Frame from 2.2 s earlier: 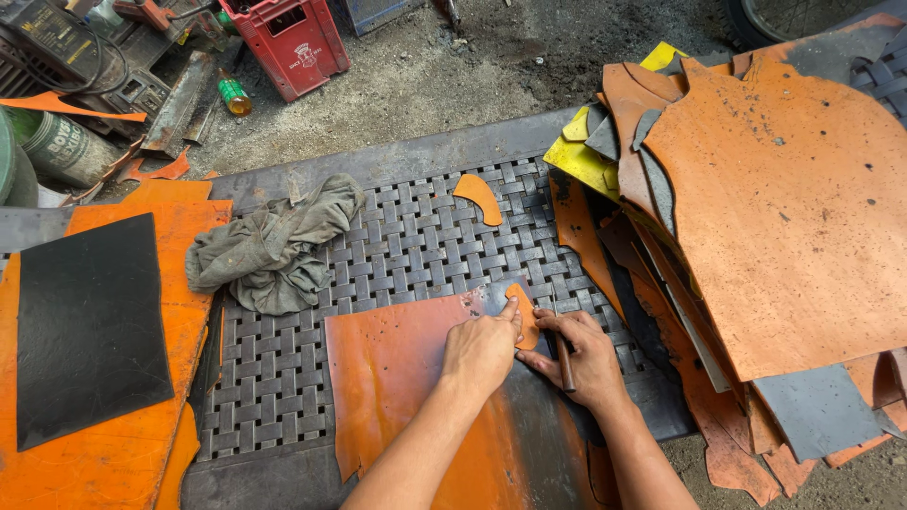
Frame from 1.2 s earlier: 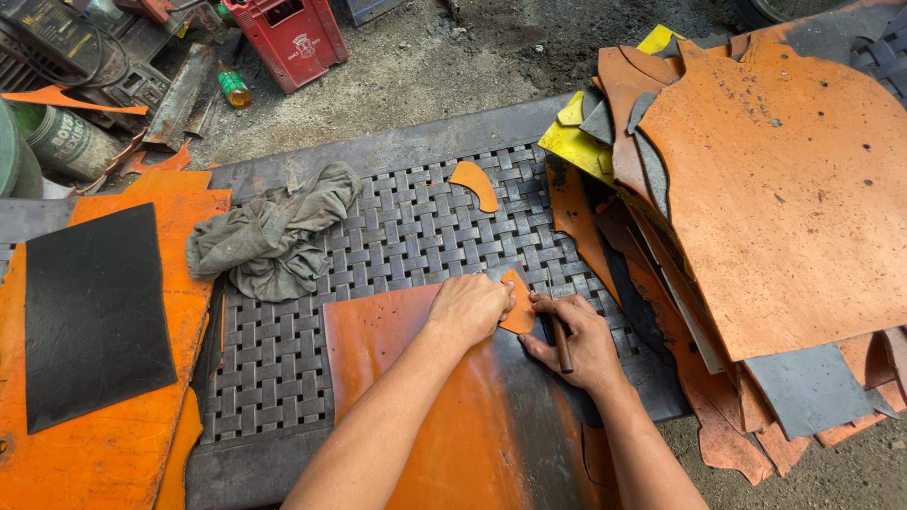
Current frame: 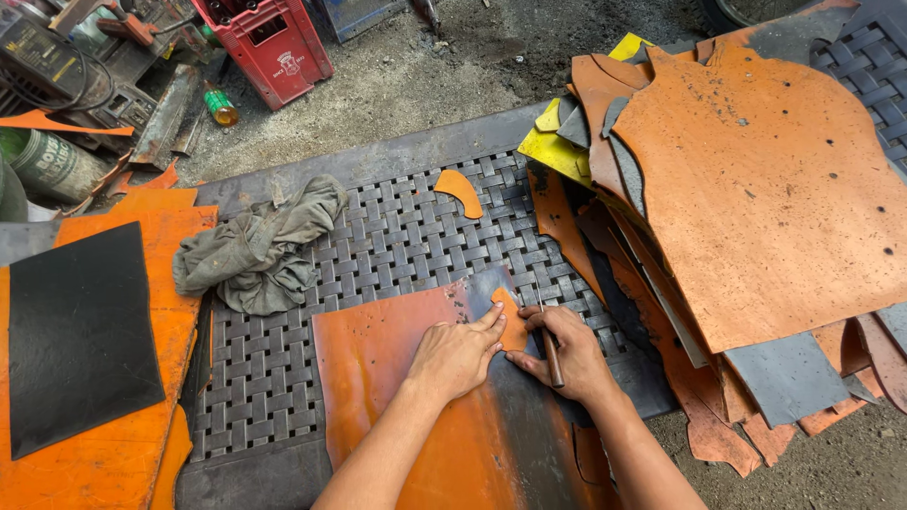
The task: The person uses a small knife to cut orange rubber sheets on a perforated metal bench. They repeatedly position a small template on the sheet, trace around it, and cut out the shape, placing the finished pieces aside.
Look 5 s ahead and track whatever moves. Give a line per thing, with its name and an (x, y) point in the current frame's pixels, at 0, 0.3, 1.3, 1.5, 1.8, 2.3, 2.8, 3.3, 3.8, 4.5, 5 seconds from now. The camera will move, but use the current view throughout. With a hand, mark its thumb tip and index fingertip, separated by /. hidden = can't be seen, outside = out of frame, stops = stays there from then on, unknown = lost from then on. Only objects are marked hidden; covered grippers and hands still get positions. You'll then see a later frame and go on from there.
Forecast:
small wooden-handled knife: (550, 351) (553, 354) (550, 348) (548, 349) (549, 350) (548, 351) (547, 351) (546, 351) (544, 351) (547, 352) (565, 281)
left hand: (493, 348)/(498, 322) (488, 347)/(502, 322) (487, 343)/(501, 315) (488, 339)/(501, 310) (484, 337)/(499, 313) (485, 338)/(499, 310) (482, 342)/(498, 311) (471, 314)/(500, 303) (479, 313)/(499, 305) (490, 337)/(496, 305) (492, 320)/(495, 295)
right hand: (510, 358)/(530, 328) (510, 358)/(531, 327) (507, 356)/(529, 325) (507, 354)/(528, 324) (507, 354)/(527, 324) (508, 353)/(527, 326) (506, 353)/(525, 325) (505, 353)/(525, 326) (505, 354)/(523, 325) (512, 350)/(527, 327) (536, 267)/(524, 279)

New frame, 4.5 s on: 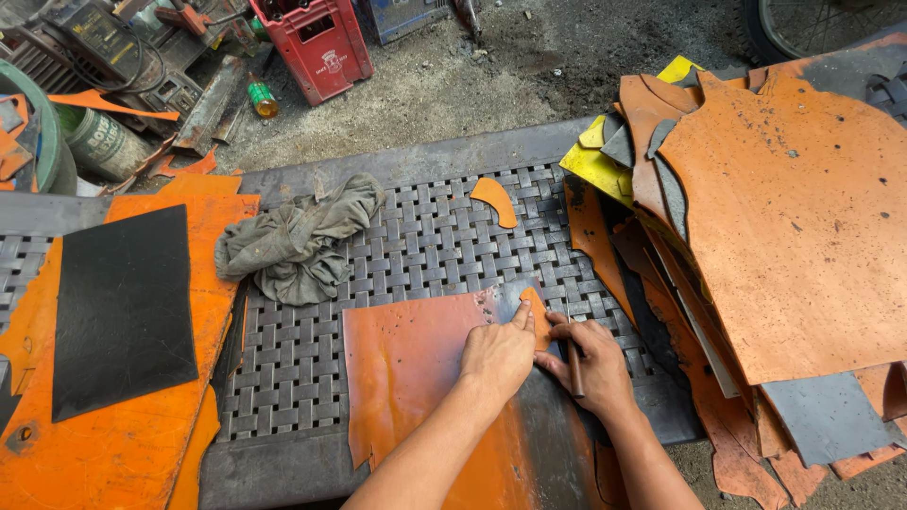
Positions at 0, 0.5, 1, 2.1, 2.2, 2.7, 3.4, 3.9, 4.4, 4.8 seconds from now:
small curved orange template: (539, 319) (539, 320) (538, 321) (540, 348) (543, 349) (537, 346) (530, 344) (529, 343) (529, 330) (530, 326)
small wooden-handled knife: (574, 363) (595, 293) (596, 311) (578, 405) (569, 403) (585, 393) (523, 278) (521, 278) (492, 272) (516, 244)
left hand: (516, 343)/(523, 312) (518, 327)/(523, 302) (513, 333)/(519, 318) (527, 333)/(534, 329) (535, 328)/(540, 326) (544, 325)/(544, 327) (557, 349)/(549, 340) (558, 352)/(549, 342) (561, 363)/(554, 357) (553, 348)/(542, 334)
right hand: (538, 358)/(554, 337) (566, 276)/(552, 288) (565, 293)/(555, 307) (549, 365)/(537, 370) (541, 365)/(531, 369) (563, 357)/(566, 370) (497, 300)/(510, 311) (499, 306)/(513, 317) (473, 283)/(489, 284) (494, 260)/(511, 276)

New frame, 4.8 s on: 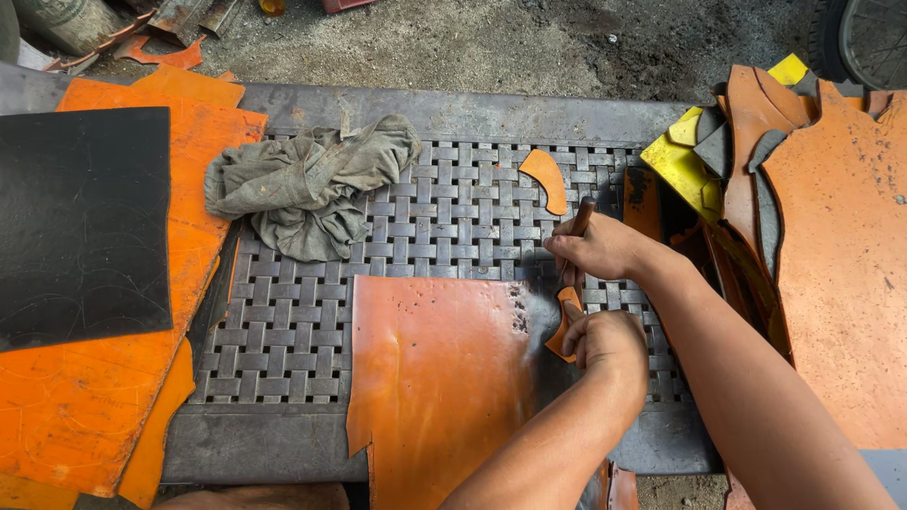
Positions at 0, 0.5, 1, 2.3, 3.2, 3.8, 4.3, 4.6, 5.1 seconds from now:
small curved orange template: (567, 323) (566, 324) (570, 320) (385, 456) (384, 423) (425, 372) (428, 352) stops
small wooden-handled knife: (578, 231) (590, 228) hidden outside outside (513, 475) (456, 392) (462, 398) (457, 400)
glossy orange and dark gray rubber sheet: (471, 398) (471, 398) (471, 398) (499, 426) (535, 392) (536, 405) (530, 396) stops
left hand: (590, 353)/(579, 335) (589, 355)/(577, 323) (587, 373)/(579, 379) (387, 482)/(381, 447) (354, 417)/(378, 406) (396, 367)/(418, 353) (413, 370)/(412, 333) (397, 358)/(414, 339) (422, 379)/(419, 343)
right hand: (549, 245)/(562, 266) (562, 233)/(568, 255) (702, 305)/(674, 316) outside outside (481, 458)/(500, 444) (420, 408)/(438, 357) (429, 408)/(443, 375) (429, 403)/(437, 372)

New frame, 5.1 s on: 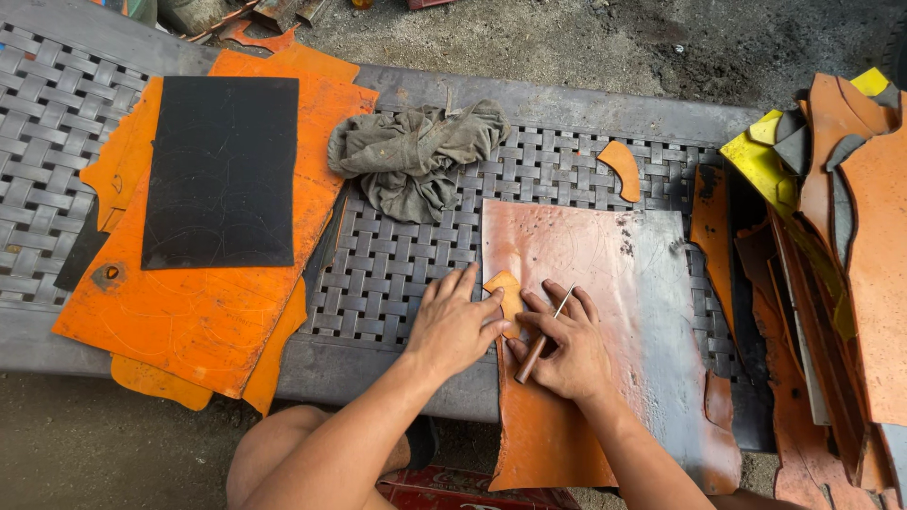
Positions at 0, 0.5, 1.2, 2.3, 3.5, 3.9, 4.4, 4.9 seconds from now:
left hand: (504, 325)/(500, 296) (510, 326)/(506, 290) (484, 310)/(504, 294) (512, 329)/(506, 289) (512, 328)/(502, 286) (503, 325)/(504, 290) (486, 317)/(499, 298) (481, 313)/(499, 300)

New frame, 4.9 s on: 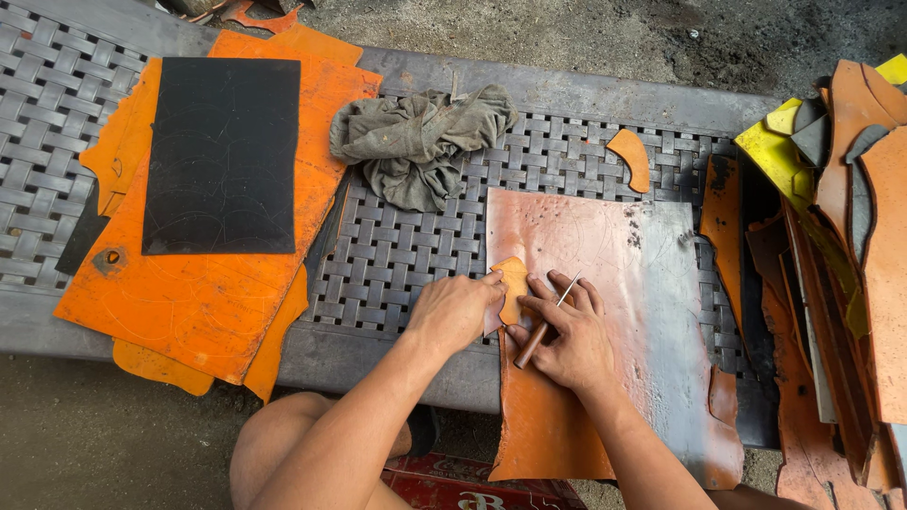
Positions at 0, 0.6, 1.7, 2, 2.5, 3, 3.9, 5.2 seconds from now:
small wooden-handled knife: (540, 331) (536, 330) (535, 331) (535, 331) (532, 332) (587, 310) (559, 286) (556, 292)
left hand: (484, 302)/(503, 289) (486, 320)/(494, 284) (472, 301)/(498, 283) (456, 287)/(494, 281) (476, 296)/(493, 283) (485, 295)/(488, 286) (493, 310)/(502, 273) (495, 285)/(498, 286)
right hand: (513, 332)/(522, 298) (505, 333)/(522, 300) (508, 331)/(520, 294) (507, 331)/(517, 295) (505, 331)/(516, 295) (563, 283)/(550, 292) (527, 288)/(532, 266) (522, 296)/(531, 272)

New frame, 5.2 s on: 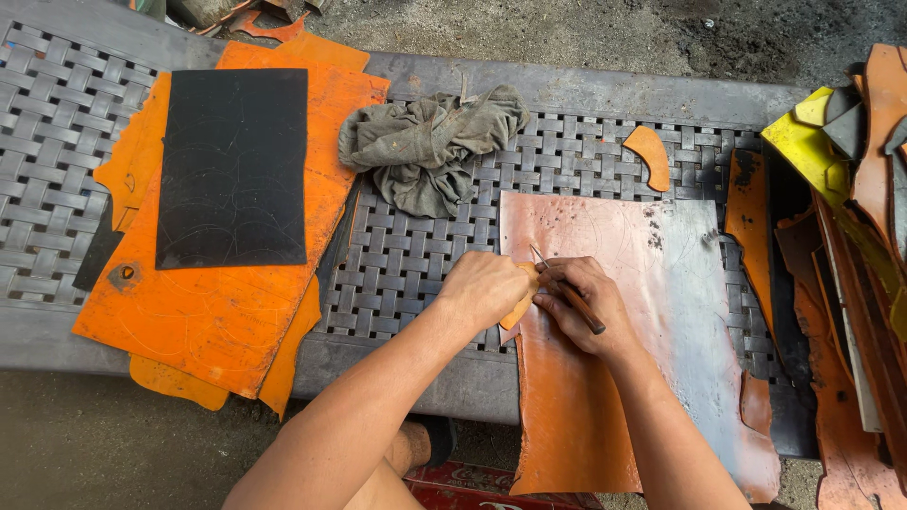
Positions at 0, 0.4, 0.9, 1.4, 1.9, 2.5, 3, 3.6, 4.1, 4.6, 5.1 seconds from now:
small curved orange template: (523, 296) (521, 294) (524, 294) (524, 295) (525, 290) (525, 290) (528, 288) (528, 271) (528, 273) (530, 275) (533, 258)
small wooden-handled knife: (572, 296) (573, 293) (574, 296) (573, 296) (575, 294) (575, 295) (579, 293) (600, 256) (595, 276) (547, 355) (536, 405)
left hand: (509, 290)/(512, 291) (493, 303)/(502, 298) (497, 300)/(494, 296) (503, 302)/(506, 299) (493, 298)/(490, 302) (498, 294)/(504, 287) (512, 312)/(504, 293) (503, 307)/(503, 309) (508, 305)/(508, 297) (517, 304)/(511, 297) (525, 293)/(524, 295)
right hand: (537, 301)/(546, 277) (537, 300)/(546, 277) (538, 301)/(546, 280) (538, 300)/(546, 280) (538, 299)/(547, 278) (540, 299)/(547, 277) (544, 299)/(550, 279) (574, 240)/(556, 254) (567, 255)/(553, 270) (531, 323)/(538, 334) (519, 372)/(516, 349)

